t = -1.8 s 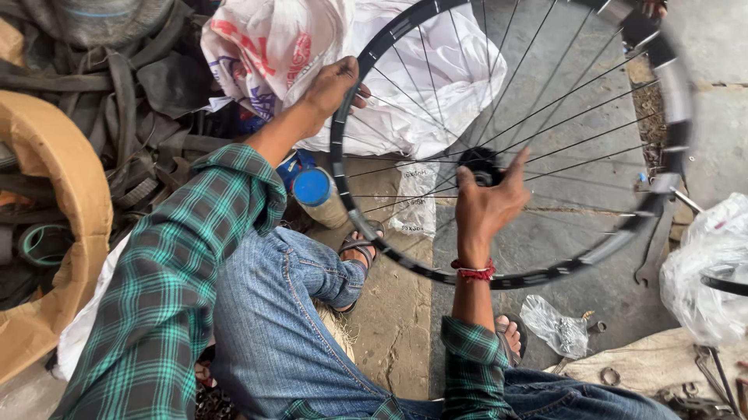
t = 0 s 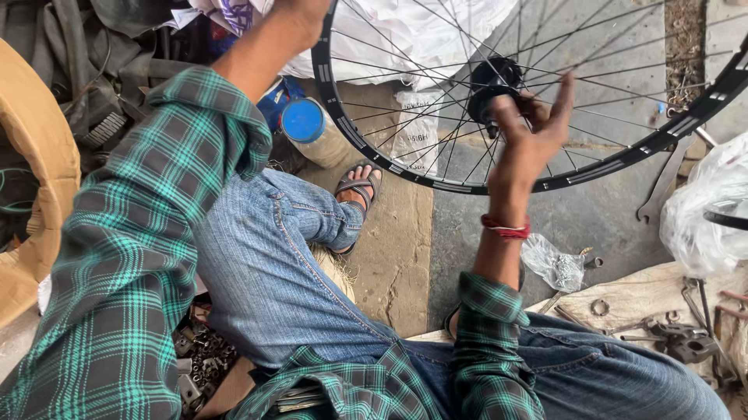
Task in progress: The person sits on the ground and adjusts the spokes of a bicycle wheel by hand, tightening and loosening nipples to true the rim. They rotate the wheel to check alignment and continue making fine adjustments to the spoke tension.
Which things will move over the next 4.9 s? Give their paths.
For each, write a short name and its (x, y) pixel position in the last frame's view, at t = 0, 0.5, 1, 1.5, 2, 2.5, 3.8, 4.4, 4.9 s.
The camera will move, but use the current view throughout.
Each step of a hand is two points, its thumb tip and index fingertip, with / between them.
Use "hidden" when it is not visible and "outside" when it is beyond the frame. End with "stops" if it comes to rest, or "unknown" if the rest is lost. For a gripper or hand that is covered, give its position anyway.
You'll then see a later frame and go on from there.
black spoked bicycle wheel: (514, 64) (519, 97) (500, 116) (492, 129) (518, 159) (522, 159) (526, 159) (528, 161) (534, 167)
right hand: (507, 102)/(569, 78) (523, 132)/(550, 136) (514, 146)/(501, 144) (514, 161)/(502, 169) (471, 121)/(482, 102) (472, 118)/(492, 114) (475, 114)/(473, 108) (480, 120)/(491, 118) (486, 121)/(496, 119)

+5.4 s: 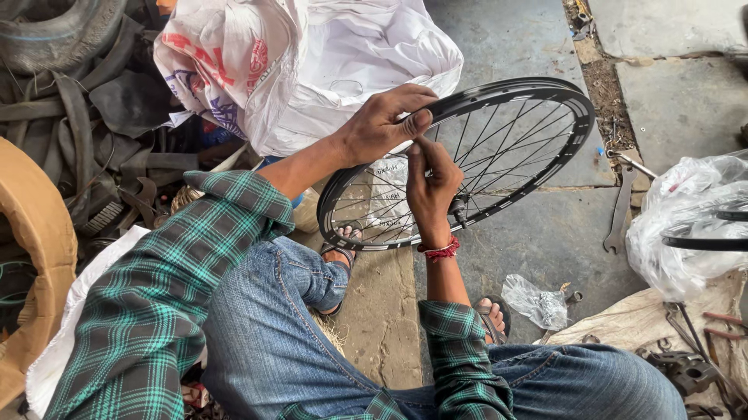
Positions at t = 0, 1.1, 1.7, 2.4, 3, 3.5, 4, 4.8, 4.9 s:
black spoked bicycle wheel: (453, 171) (432, 189) (431, 189) (437, 190) (438, 188) (438, 190) (438, 194) (448, 190) (446, 191)
left hand: (430, 123)/(442, 111) (423, 171)/(446, 106) (423, 170)/(441, 102) (436, 142)/(447, 109) (439, 129)/(451, 111) (440, 129)/(451, 115) (450, 131)/(461, 113) (453, 163)/(462, 93) (454, 157)/(459, 98)
right hand: (414, 147)/(417, 142) (452, 134)/(447, 129) (450, 130)/(446, 122) (434, 147)/(454, 137) (441, 135)/(436, 133) (442, 139)/(448, 126) (446, 138)/(457, 129) (465, 128)/(476, 121) (466, 125)/(474, 116)

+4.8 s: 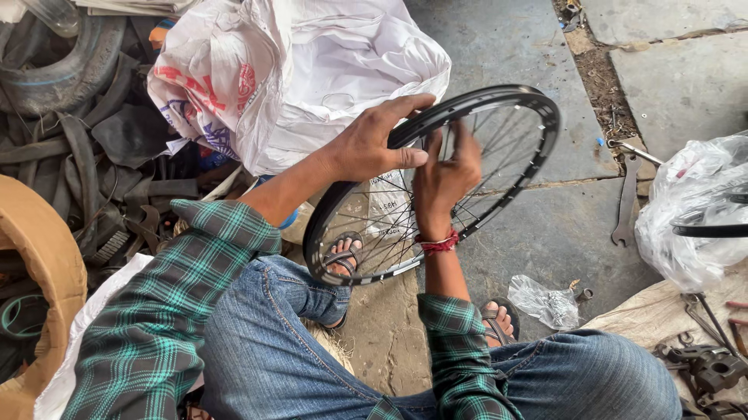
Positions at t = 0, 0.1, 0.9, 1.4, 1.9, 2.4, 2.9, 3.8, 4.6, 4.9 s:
left hand: (429, 163)/(433, 93) (430, 157)/(431, 99) (439, 157)/(438, 102) (433, 158)/(433, 101) (431, 153)/(428, 97) (429, 153)/(427, 100) (430, 156)/(429, 101) (426, 127)/(428, 111) (422, 129)/(422, 109) (419, 124)/(422, 111)
right hand: (441, 127)/(452, 119) (442, 125)/(450, 115) (448, 121)/(453, 117) (448, 120)/(455, 119) (443, 122)/(437, 115) (440, 124)/(437, 114) (437, 123)/(437, 111) (418, 139)/(423, 130) (417, 131)/(422, 132) (418, 137)/(411, 137)

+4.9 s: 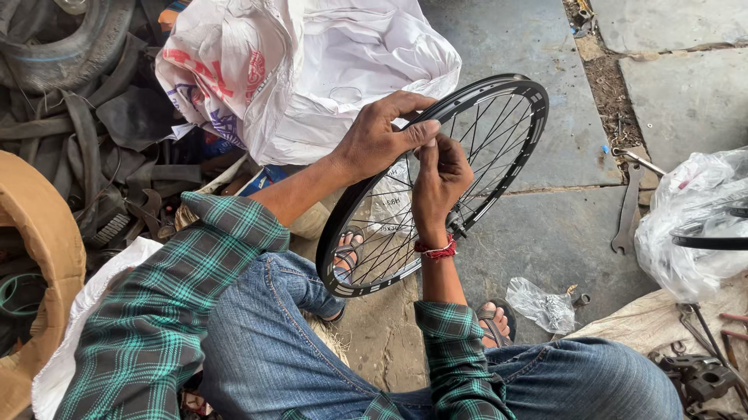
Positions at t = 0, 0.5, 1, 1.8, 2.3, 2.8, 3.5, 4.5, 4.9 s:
black spoked bicycle wheel: (430, 191) (430, 192) (432, 193) (434, 194) (435, 193) (431, 190) (430, 190) (428, 192) (422, 205)
right hand: (431, 138)/(424, 138) (430, 140)/(427, 131) (431, 137)/(433, 138) (435, 135)/(443, 142) (433, 137)/(440, 136) (431, 137)/(426, 137) (429, 136)/(430, 124) (400, 153)/(406, 146) (399, 157)/(411, 148)

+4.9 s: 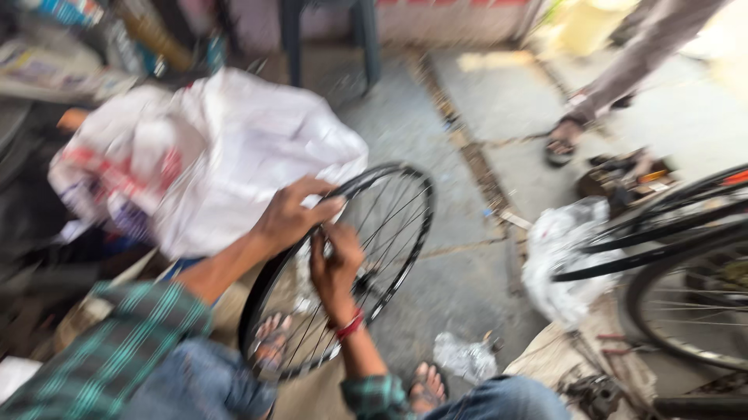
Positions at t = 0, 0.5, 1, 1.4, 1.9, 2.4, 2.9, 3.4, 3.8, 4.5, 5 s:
black spoked bicycle wheel: (341, 274) (332, 277) (319, 290) (318, 300) (328, 294) (324, 293) (331, 287) (338, 290) (330, 293) (337, 276) (330, 288)
left hand: (336, 206)/(337, 190) (337, 203)/(335, 188) (347, 208)/(343, 191) (341, 206)/(352, 220) (353, 244)/(360, 244) (359, 242)/(367, 238) (330, 264)/(334, 246) (348, 249)/(339, 226) (353, 258)/(347, 232) (361, 262)/(355, 235) (356, 255)/(359, 231)
right hand: (315, 235)/(324, 225) (316, 229)/(319, 222) (322, 236)/(324, 232) (321, 183)/(333, 173) (320, 199)/(329, 186) (323, 197)/(331, 185) (330, 190)/(337, 178) (338, 188)/(345, 178) (341, 191)/(345, 177) (334, 195)/(335, 179) (348, 191)/(350, 177)

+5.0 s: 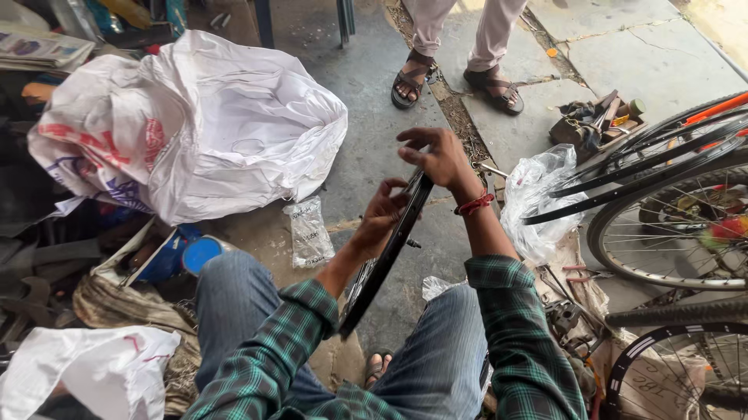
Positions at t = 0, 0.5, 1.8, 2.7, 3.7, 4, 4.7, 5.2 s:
black spoked bicycle wheel: (388, 243) (390, 234) (413, 214) (415, 209) (412, 234) stops
left hand: (406, 211)/(405, 188) (396, 189)/(402, 172) (397, 212)/(403, 157) (390, 205)/(394, 153) (410, 206)/(430, 158) (412, 203)/(429, 159) (409, 199)/(420, 151) (409, 201)/(418, 153)
right hand: (400, 152)/(397, 138) (443, 126)/(445, 118) (417, 175)/(408, 175) (406, 174)/(421, 170) (419, 183)/(420, 180) (413, 179)/(418, 178) (413, 175)/(403, 173) (410, 178)/(403, 172)

